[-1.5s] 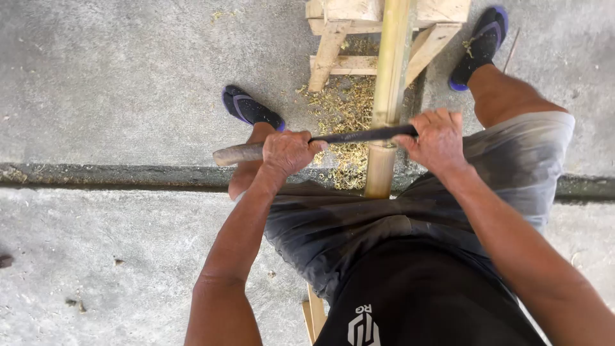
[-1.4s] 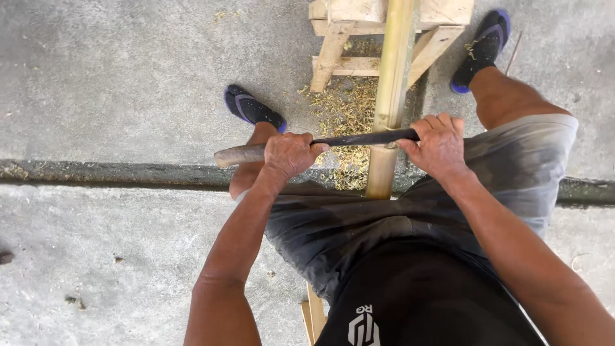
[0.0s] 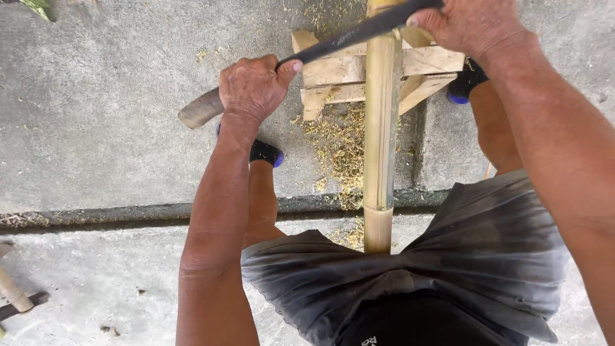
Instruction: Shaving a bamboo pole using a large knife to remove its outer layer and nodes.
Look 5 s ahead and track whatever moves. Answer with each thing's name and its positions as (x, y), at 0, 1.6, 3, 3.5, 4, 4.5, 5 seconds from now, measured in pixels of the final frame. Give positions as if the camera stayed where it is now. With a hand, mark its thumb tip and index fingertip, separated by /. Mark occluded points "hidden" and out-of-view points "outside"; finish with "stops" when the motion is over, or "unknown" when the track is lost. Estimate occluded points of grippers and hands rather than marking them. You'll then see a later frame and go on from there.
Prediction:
large knife with wooden handle: (315, 52) (323, 91) (326, 144) (330, 108) (331, 88) (336, 212) (331, 164)
left hand: (300, 63)/(275, 81) (315, 102)/(288, 108) (303, 178)/(283, 187) (321, 122)/(295, 132) (327, 97)/(301, 99) (332, 218)/(305, 217) (325, 176)/(298, 181)

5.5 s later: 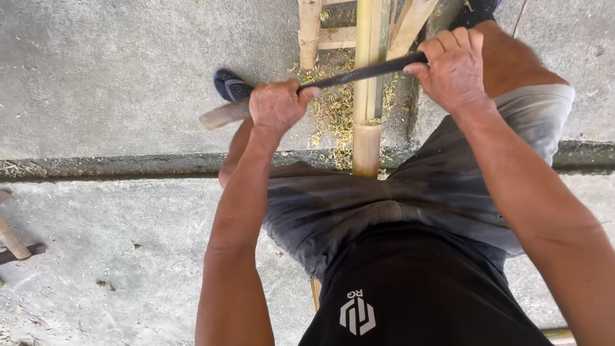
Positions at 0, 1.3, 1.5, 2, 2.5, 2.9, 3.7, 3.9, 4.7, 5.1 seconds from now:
large knife with wooden handle: (325, 83) (326, 104) (331, 121) (330, 84) (334, 107) (331, 123) (330, 107) (328, 84) (327, 111) (330, 104)
left hand: (319, 94)/(295, 102) (319, 109)/(295, 113) (322, 123)/(300, 125) (323, 92)/(297, 102) (335, 116)/(309, 122) (333, 122)/(308, 127) (327, 113)/(304, 116) (326, 90)/(304, 99) (326, 107)/(303, 114) (327, 108)/(305, 112)
right hand: (406, 79)/(426, 63) (403, 98)/(420, 84) (404, 103)/(423, 89) (410, 72)/(428, 57) (408, 99)/(427, 83) (408, 109)/(425, 97) (410, 101)/(427, 81) (408, 78)/(427, 60) (409, 105)/(429, 88) (411, 100)/(432, 83)

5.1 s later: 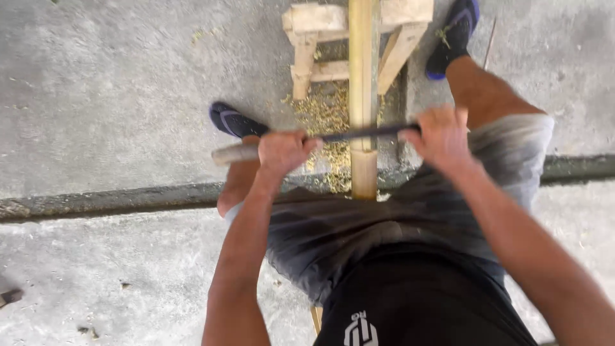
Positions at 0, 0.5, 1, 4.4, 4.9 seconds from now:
large knife with wooden handle: (327, 138) (328, 158) (319, 129) (308, 19) (312, 49)
left hand: (324, 143)/(303, 145) (323, 163)/(301, 166) (318, 143)/(295, 151) (301, 32)/(285, 51) (307, 61)/(289, 80)
right hand: (401, 136)/(419, 121) (399, 157)/(417, 142) (390, 130)/(404, 115) outside (381, 13)/outside

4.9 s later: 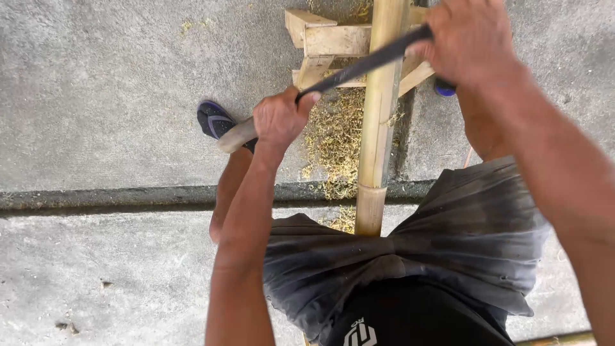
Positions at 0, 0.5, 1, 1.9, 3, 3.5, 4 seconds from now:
large knife with wooden handle: (325, 85) (331, 125) (335, 144) (330, 91) (329, 129) (330, 140) (315, 165)
left hand: (319, 98)/(296, 112) (326, 133)/(303, 145) (335, 148)/(308, 154) (324, 104)/(300, 110) (326, 139)/(303, 143) (324, 149)/(303, 149) (307, 169)/(286, 168)
right hand: (406, 55)/(432, 35) (407, 102)/(430, 84) (416, 132)/(443, 117) (412, 70)/(434, 52) (409, 128)/(432, 107) (398, 134)/(427, 119) (377, 158)/(400, 142)

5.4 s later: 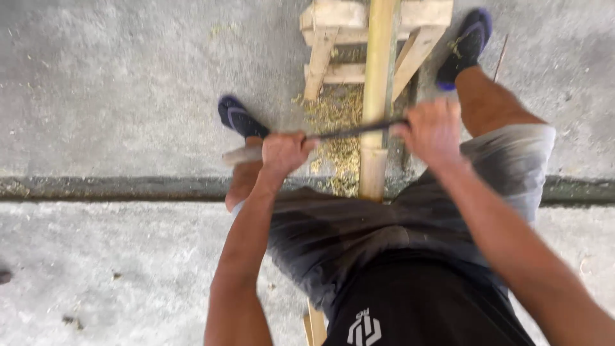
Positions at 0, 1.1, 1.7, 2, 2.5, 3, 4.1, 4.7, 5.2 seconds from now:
large knife with wooden handle: (327, 136) (325, 150) (331, 142) (332, 134) (338, 135) (343, 150) (344, 148) (341, 144) (339, 161)
left hand: (316, 150)/(298, 151) (327, 151)/(304, 155) (328, 151)/(307, 155) (328, 144)/(307, 148) (335, 142)/(314, 148) (335, 153)/(317, 152) (335, 152)/(323, 157) (336, 147)/(315, 150) (335, 157)/(314, 161)
right hand: (386, 142)/(405, 127) (394, 145)/(409, 132) (397, 147)/(413, 134) (399, 137)/(419, 127) (406, 131)/(426, 120) (410, 146)/(431, 135) (401, 143)/(416, 130) (409, 141)/(426, 131) (405, 152)/(421, 140)

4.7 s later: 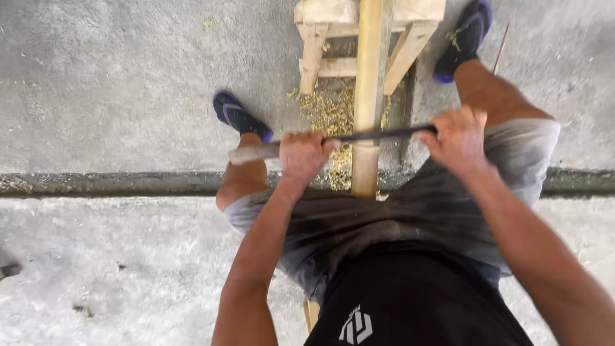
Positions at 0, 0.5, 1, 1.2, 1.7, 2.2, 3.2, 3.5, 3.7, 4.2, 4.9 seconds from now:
large knife with wooden handle: (344, 138) (343, 156) (341, 133) (339, 130) (339, 131) (339, 136) (340, 118) (344, 138) (345, 136) (353, 126) (204, 79)
left hand: (339, 142)/(318, 145) (338, 153)/(317, 156) (339, 138)/(319, 139) (339, 139)/(317, 143) (338, 143)/(317, 145) (337, 140)/(313, 144) (336, 133)/(316, 133) (339, 142)/(323, 147) (339, 142)/(330, 145) (341, 139)/(328, 146) (229, 98)/(242, 108)
right hand: (415, 135)/(433, 124) (410, 146)/(427, 133) (408, 139)/(424, 128) (408, 136)/(426, 127) (407, 138)/(424, 126) (407, 139)/(423, 128) (412, 129)/(433, 120) (409, 134)/(431, 122) (402, 133)/(424, 119) (413, 114)/(426, 87) outside

